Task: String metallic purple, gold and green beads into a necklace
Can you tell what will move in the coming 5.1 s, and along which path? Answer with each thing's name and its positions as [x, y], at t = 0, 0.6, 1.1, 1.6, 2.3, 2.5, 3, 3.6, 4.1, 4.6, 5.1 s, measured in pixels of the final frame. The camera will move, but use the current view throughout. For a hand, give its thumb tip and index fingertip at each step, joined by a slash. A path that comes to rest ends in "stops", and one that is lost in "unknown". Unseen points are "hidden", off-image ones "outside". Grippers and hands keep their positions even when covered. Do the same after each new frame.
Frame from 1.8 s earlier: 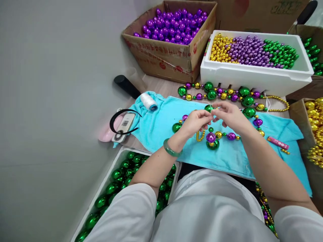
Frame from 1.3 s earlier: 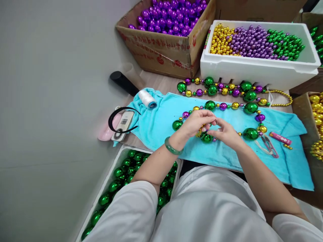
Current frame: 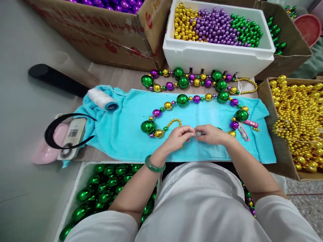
left hand: [195, 134]/[195, 137] [195, 137]/[198, 138] [196, 133]/[199, 134] [197, 130]/[196, 132] [194, 129]/[192, 130] [194, 135]/[193, 134] [194, 134]/[197, 134] [189, 128]/[192, 132] [193, 135]/[196, 140] [197, 140]/[201, 144] [206, 141]/[209, 144]
right hand: [198, 139]/[194, 138] [202, 137]/[203, 138] [198, 134]/[197, 133] [204, 126]/[207, 127] [195, 134]/[194, 134] [195, 136]/[197, 138] [195, 136]/[198, 136] [206, 138]/[207, 140] [208, 134]/[209, 135] [207, 122]/[212, 125] [203, 127]/[210, 127]

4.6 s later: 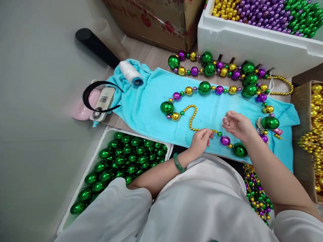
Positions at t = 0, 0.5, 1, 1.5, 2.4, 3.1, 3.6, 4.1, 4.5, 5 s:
left hand: [211, 131]/[214, 135] [220, 134]/[221, 138] [221, 131]/[221, 136] [222, 129]/[223, 132] [217, 119]/[217, 127] [221, 124]/[217, 131] [224, 127]/[219, 132] [221, 124]/[219, 128] [226, 128]/[223, 129] [226, 133]/[223, 135]
right hand: [227, 114]/[231, 118] [222, 118]/[229, 121] [227, 114]/[234, 116] [229, 112]/[237, 113] [226, 116]/[233, 116] [234, 113]/[242, 114] [235, 112]/[242, 113] [231, 112]/[240, 112] [230, 111]/[238, 112] [232, 112]/[240, 115]

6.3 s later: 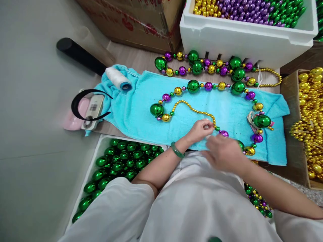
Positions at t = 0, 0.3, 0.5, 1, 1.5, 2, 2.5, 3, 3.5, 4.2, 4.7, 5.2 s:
left hand: [214, 130]/[213, 130] [216, 128]/[216, 129] [216, 128]/[217, 129] [213, 126]/[213, 129] [213, 127]/[213, 130] [213, 128]/[213, 131] [209, 129]/[210, 132] [208, 129]/[209, 132] [207, 127]/[208, 129] [207, 121]/[209, 121] [206, 124]/[207, 124] [205, 126]/[207, 125]
right hand: [208, 146]/[210, 146] [220, 126]/[215, 123] [217, 133]/[209, 128] [221, 118]/[224, 119] [223, 116]/[225, 119] [222, 124]/[222, 126] [221, 123]/[221, 125] [221, 124]/[220, 126] [220, 127]/[218, 129] [219, 127]/[216, 129] [214, 128]/[213, 131] [213, 128]/[209, 126]

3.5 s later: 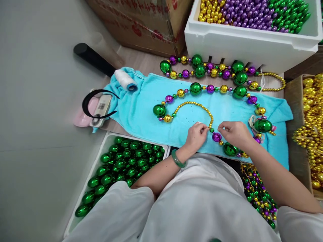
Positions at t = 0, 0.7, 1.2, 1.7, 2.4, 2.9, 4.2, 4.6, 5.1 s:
left hand: [208, 129]/[209, 131] [207, 123]/[210, 123] [206, 126]/[208, 126] [206, 128]/[208, 126] [205, 127]/[208, 122] [203, 128]/[208, 125] [203, 123]/[205, 122] [206, 124]/[207, 125] [205, 127]/[209, 126]
right hand: [221, 130]/[218, 131] [219, 129]/[216, 131] [214, 130]/[214, 133] [213, 130]/[210, 128] [211, 124]/[206, 122] [207, 123]/[203, 123] [217, 124]/[216, 116] [215, 128]/[210, 118] [208, 122]/[201, 116]

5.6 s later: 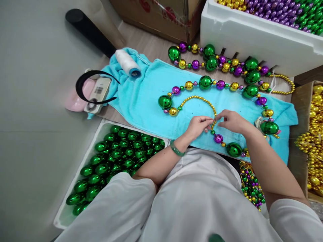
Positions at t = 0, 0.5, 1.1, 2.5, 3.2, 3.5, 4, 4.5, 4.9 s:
right hand: [218, 123]/[214, 120] [217, 127]/[217, 130] [216, 125]/[212, 125] [228, 119]/[229, 119] [222, 120]/[226, 120] [225, 117]/[229, 117] [226, 113]/[230, 116] [226, 117]/[231, 118] [230, 120]/[232, 121]

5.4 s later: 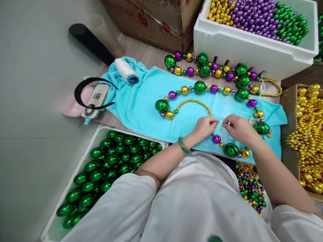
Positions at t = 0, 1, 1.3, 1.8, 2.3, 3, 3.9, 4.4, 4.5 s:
left hand: [217, 123]/[220, 124] [213, 125]/[215, 123] [212, 125]/[214, 123] [212, 125]/[213, 124] [211, 125]/[216, 127] [209, 122]/[213, 122] [212, 121]/[212, 119] [213, 123]/[212, 122] [213, 123]/[212, 123]
right hand: [224, 126]/[223, 128] [212, 127]/[214, 129] [215, 126]/[216, 127] [213, 127]/[212, 129] [214, 127]/[209, 125] [213, 126]/[211, 122] [213, 119]/[215, 119] [214, 122]/[213, 122] [213, 122]/[212, 122]

